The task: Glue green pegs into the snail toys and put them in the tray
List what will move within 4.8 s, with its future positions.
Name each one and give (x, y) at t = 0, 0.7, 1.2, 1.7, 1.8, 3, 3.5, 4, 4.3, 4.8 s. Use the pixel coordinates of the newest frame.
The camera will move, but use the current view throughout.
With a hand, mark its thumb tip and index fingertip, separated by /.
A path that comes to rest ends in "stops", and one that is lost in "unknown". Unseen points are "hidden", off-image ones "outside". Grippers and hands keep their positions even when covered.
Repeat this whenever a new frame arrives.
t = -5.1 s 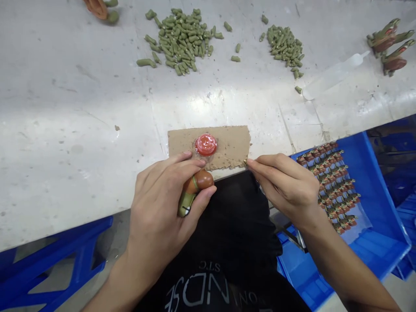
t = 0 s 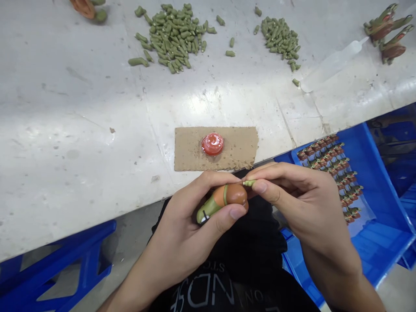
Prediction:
brown and green snail toy: (222, 201) (230, 209) (241, 207) (260, 201) (264, 204) (177, 209) (184, 189) (173, 187) (172, 186) (181, 184)
small green peg: (248, 183) (253, 191) (266, 187) (281, 186) (284, 189) (193, 172) (192, 148) (181, 153) (174, 153) (182, 153)
small green peg: (230, 54) (230, 54) (230, 54) (230, 54) (230, 54) hidden (228, 182) (208, 180) (216, 147) (217, 148)
left hand: (244, 201)/(245, 189) (254, 211)/(253, 201) (261, 204)/(259, 198) (279, 192)/(276, 201) (283, 194)/(278, 202) (203, 203)/(208, 184) (224, 175)/(209, 175) (201, 174)/(192, 175) (193, 173)/(183, 176) (198, 174)/(189, 175)
right hand: (244, 181)/(247, 183) (251, 188)/(252, 198) (261, 189)/(259, 187) (277, 187)/(279, 190) (281, 188)/(282, 191) (228, 55)/(219, 59) (218, 201)/(234, 184) (213, 176)/(206, 180) (228, 152)/(209, 151) (228, 152)/(212, 152)

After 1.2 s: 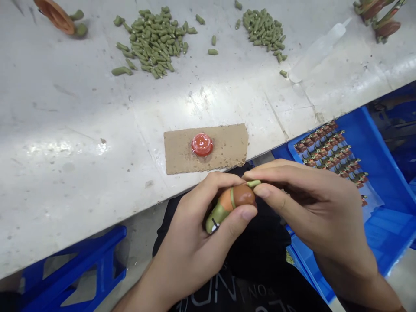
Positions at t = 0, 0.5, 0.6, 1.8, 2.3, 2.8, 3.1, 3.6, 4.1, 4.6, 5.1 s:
brown and green snail toy: (229, 205) (249, 198) (252, 200) (160, 214) (168, 193) (160, 192) (161, 190) (172, 187) (170, 186) (165, 184) (186, 183)
small green peg: (254, 184) (269, 182) (272, 184) (175, 176) (173, 152) (165, 157) (161, 158) (171, 157) (170, 156) (170, 149) (192, 154)
small green peg: (213, 52) (213, 52) (213, 52) hidden (203, 184) (192, 182) (200, 148) (202, 149) (206, 143) (213, 155) (208, 167)
left hand: (250, 201)/(247, 196) (266, 188)/(266, 197) (270, 189)/(268, 197) (177, 207)/(195, 186) (206, 177)/(193, 177) (187, 177)/(178, 179) (181, 176)/(172, 180) (187, 177)/(180, 178) (188, 176)/(179, 176) (183, 181)/(194, 176) (210, 183)/(210, 178)
right hand: (250, 186)/(246, 184) (266, 182)/(266, 185) (270, 183)/(270, 187) (207, 53)/(199, 59) (192, 203)/(212, 185) (196, 178)/(190, 182) (213, 153)/(193, 153) (214, 152)/(197, 153) (204, 141)/(204, 149) (210, 147)/(213, 155) (197, 179)/(207, 168)

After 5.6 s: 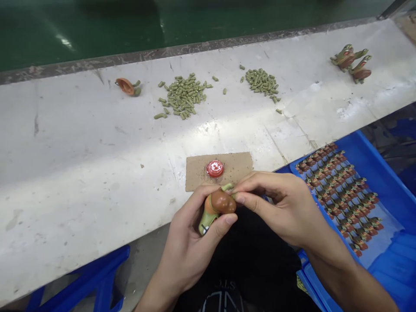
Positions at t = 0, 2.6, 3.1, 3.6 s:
brown and green snail toy: (216, 209) (371, 196) hidden hidden
right hand: (231, 197)/(229, 203) (364, 194)/(370, 195) unknown

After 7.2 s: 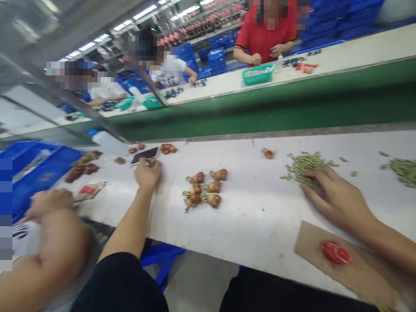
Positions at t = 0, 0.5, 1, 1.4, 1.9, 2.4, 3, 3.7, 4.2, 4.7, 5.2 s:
brown and green snail toy: (150, 162) (163, 158) (210, 198) (290, 225) (320, 263) (358, 304) (310, 267) (316, 271) (326, 276) (344, 278) (355, 288)
small green peg: hidden hidden hidden hidden (382, 258) (401, 305) (363, 259) (362, 258) (365, 259) (388, 284) (384, 282)
left hand: (162, 161)/(155, 161) (174, 152)/(166, 154) (225, 196)/(220, 193) (313, 231)/(287, 214) (350, 262)/(325, 250) (398, 304)/outside (326, 271)/(316, 255) (332, 272)/(332, 266) (344, 279)/(345, 275) (363, 284)/(365, 277) (375, 291)/(378, 283)
right hand: (304, 186)/(302, 180) (296, 181)/(288, 173) (298, 178)/(290, 182) (298, 175)/(289, 176) (374, 255)/(369, 248) (390, 305)/(391, 291) (377, 269)/(359, 262) (379, 271)/(361, 263) (370, 263)/(362, 261) (384, 281)/(388, 278) (382, 280)/(387, 279)

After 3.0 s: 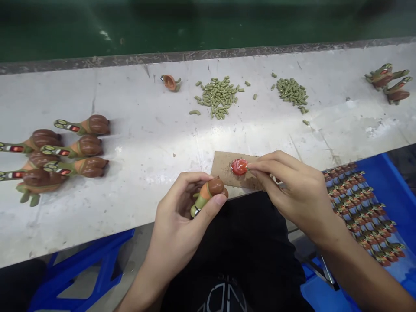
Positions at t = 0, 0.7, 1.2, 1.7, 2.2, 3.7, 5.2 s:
brown and green snail toy: (208, 195) (213, 196) (220, 196) (233, 189) (240, 192) (233, 187) (222, 201)
small green peg: (248, 167) (248, 166) (250, 166) (259, 177) (258, 176) (237, 168) (223, 182)
small green peg: (306, 122) (306, 122) (306, 122) (306, 122) (306, 122) (292, 129) (260, 183)
left hand: (222, 191)/(213, 182) (226, 189)/(226, 184) (234, 190)/(235, 186) (245, 186)/(247, 180) (252, 187)/(254, 180) (242, 180)/(239, 181) (236, 199)/(233, 195)
right hand: (256, 170)/(245, 170) (257, 171)/(247, 171) (253, 168)/(249, 169) (258, 176)/(258, 172) (257, 176)/(259, 173) (291, 133)/(282, 130) (271, 194)/(266, 186)

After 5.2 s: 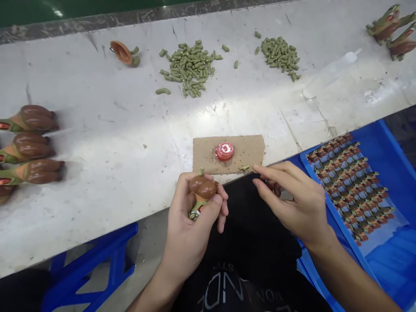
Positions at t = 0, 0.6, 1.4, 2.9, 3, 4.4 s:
brown and green snail toy: (202, 194) (224, 193) (217, 190) (201, 182) (201, 181) (222, 185)
small green peg: (202, 172) (231, 170) (218, 162) (197, 163) (197, 162) (225, 164)
small green peg: (246, 168) (252, 178) (244, 191) (231, 154) (229, 151) (237, 174)
left hand: (219, 190)/(214, 186) (238, 188)/(238, 189) (241, 187)/(229, 185) (207, 179)/(215, 183) (208, 180)/(215, 183) (237, 184)/(238, 186)
right hand: (260, 178)/(253, 170) (257, 179)/(251, 179) (247, 191)/(247, 188) (240, 154)/(230, 152) (238, 153)/(232, 151) (237, 174)/(238, 173)

